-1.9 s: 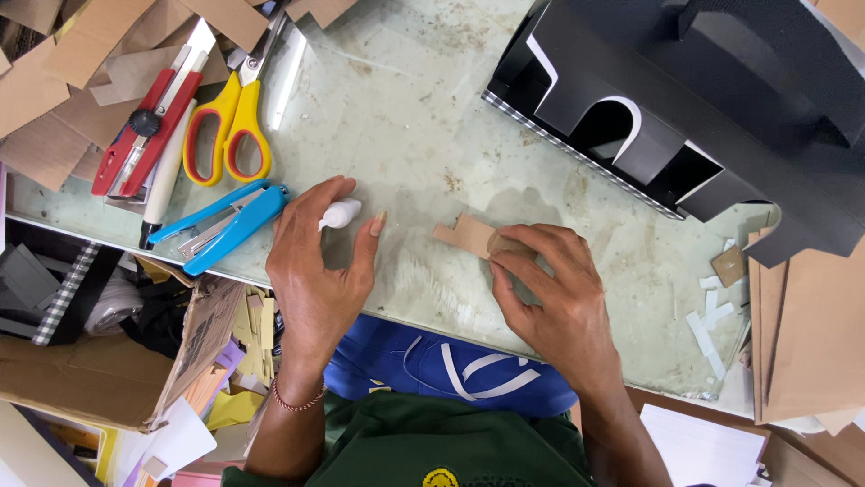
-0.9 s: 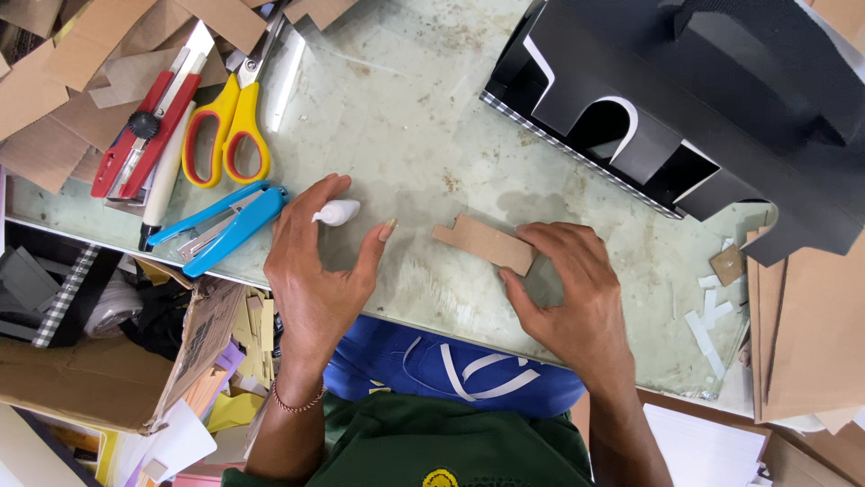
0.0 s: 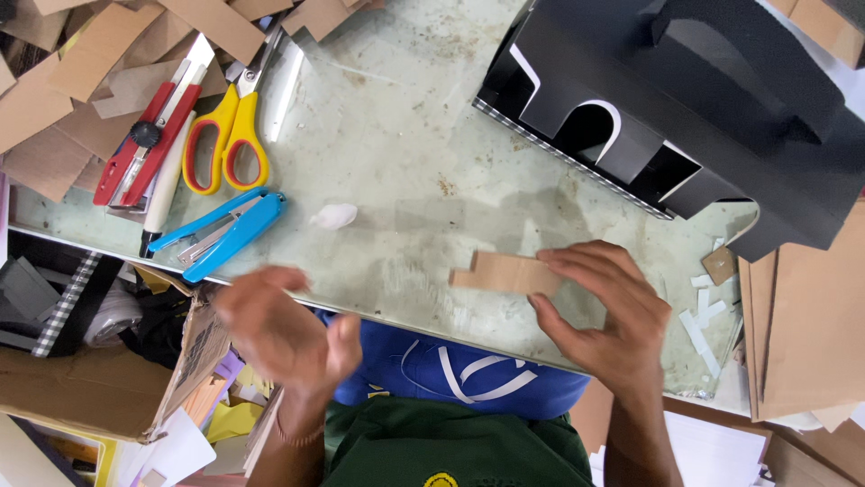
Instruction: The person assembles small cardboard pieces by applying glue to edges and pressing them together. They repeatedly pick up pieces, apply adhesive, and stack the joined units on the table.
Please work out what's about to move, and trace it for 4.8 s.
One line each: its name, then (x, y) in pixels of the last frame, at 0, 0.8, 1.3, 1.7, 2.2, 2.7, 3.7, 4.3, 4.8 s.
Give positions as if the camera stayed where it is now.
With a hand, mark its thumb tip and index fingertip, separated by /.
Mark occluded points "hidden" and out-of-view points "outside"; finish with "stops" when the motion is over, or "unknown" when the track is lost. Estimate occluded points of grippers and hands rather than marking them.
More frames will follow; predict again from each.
notched glued cardboard stack: (508, 275) (486, 383) (488, 349) (493, 352) (512, 319) (516, 326) (540, 334) (530, 333) (527, 311)
left hand: (346, 317)/(290, 287) (448, 394)/(536, 315) (454, 358)/(532, 284) (474, 369)/(537, 274) (472, 365)/(529, 264) (485, 410)/(523, 257) (507, 329)/(517, 322) (534, 351)/(535, 335) (520, 341)/(518, 320)
right hand: (526, 290)/(547, 263) (526, 375)/(528, 373) (507, 366)/(524, 337) (514, 348)/(497, 334) (498, 338)/(482, 325) (495, 374)/(485, 339) (532, 349)/(555, 326) (531, 352)/(545, 331) (545, 319)/(530, 301)

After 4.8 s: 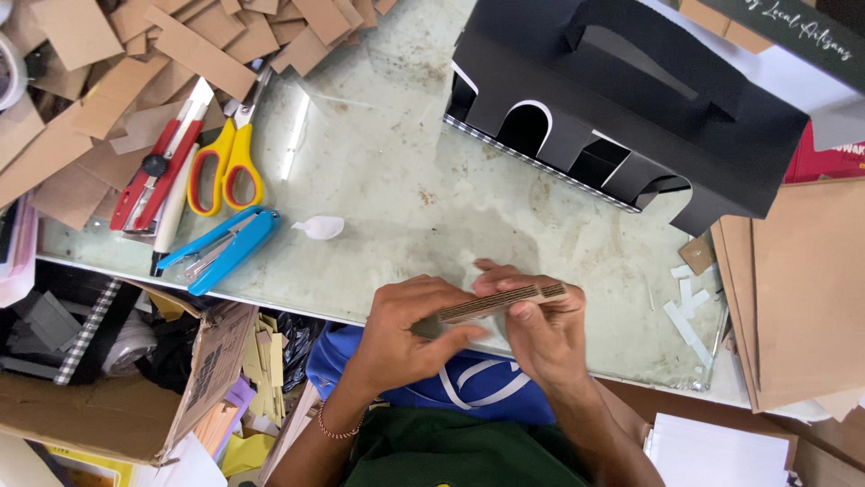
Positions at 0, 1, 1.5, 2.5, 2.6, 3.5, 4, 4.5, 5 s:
notched glued cardboard stack: (501, 303) (586, 324) (588, 257) (623, 266) stops
bunch of brown cardboard strips: hidden hidden hidden hidden hidden hidden (269, 37) (447, 204) (456, 200)
small cardboard square: hidden hidden hidden hidden hidden (311, 66) (333, 142) stops
left hand: (487, 324)/(485, 305) (466, 339)/(459, 331) (468, 324)/(462, 327) (212, 10)/(203, 13) outside (308, 49)/(299, 27) (263, 70)/(261, 82) (444, 199)/(447, 196) (427, 195)/(417, 189)
right hand: (512, 304)/(500, 290) (561, 338)/(564, 305) (551, 274)/(578, 239) (431, 218)/(452, 241) (435, 217)/(456, 239) (445, 210)/(456, 228) (446, 201)/(459, 232) (485, 175)/(474, 234) (466, 196)/(467, 194)

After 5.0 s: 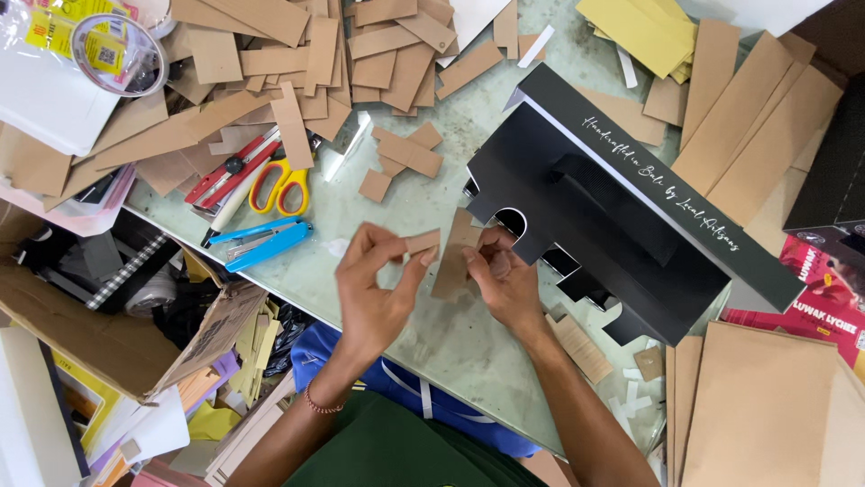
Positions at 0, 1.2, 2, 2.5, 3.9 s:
small cardboard rectangle: (422, 243) (425, 263) (342, 311) stops
short brown cardboard strip: (412, 147) (412, 147) (412, 147) (412, 147) (419, 210)
left hand: (428, 248)/(422, 242) (406, 311)/(434, 279) (435, 266)/(438, 255) (432, 258)/(449, 242) (406, 262)/(414, 230)
right hand: (465, 254)/(467, 252) (471, 248)/(444, 244) (446, 269)/(467, 257) (449, 254)/(466, 250) (462, 261)/(474, 222)

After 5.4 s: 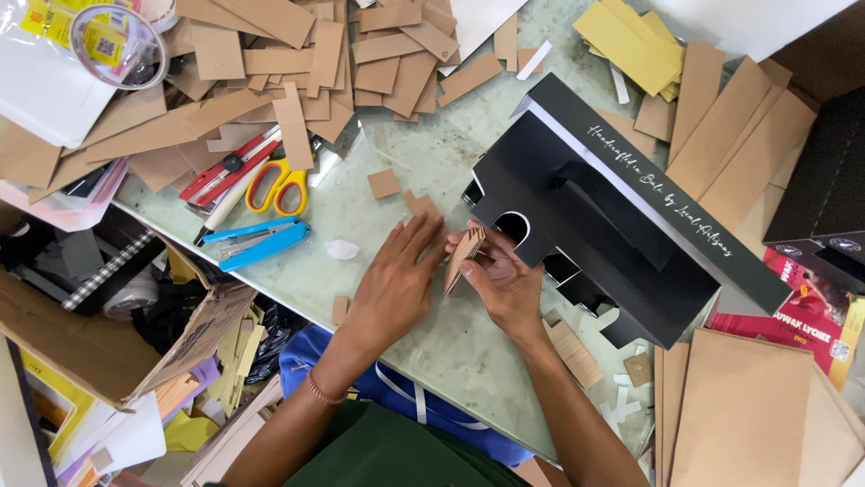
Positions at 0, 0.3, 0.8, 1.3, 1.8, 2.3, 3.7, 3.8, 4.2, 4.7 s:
short brown cardboard strip: (423, 212) (406, 241) (428, 277) hidden hidden hidden hidden hidden hidden hidden
left hand: (424, 269)/(448, 240) (429, 279)/(419, 273) (430, 295)/(422, 254) (430, 272)/(437, 242) (443, 276)/(441, 234) (438, 271)/(443, 240) (441, 273)/(443, 248) (442, 274)/(443, 251) (446, 273)/(447, 253) (377, 268)/(379, 262)

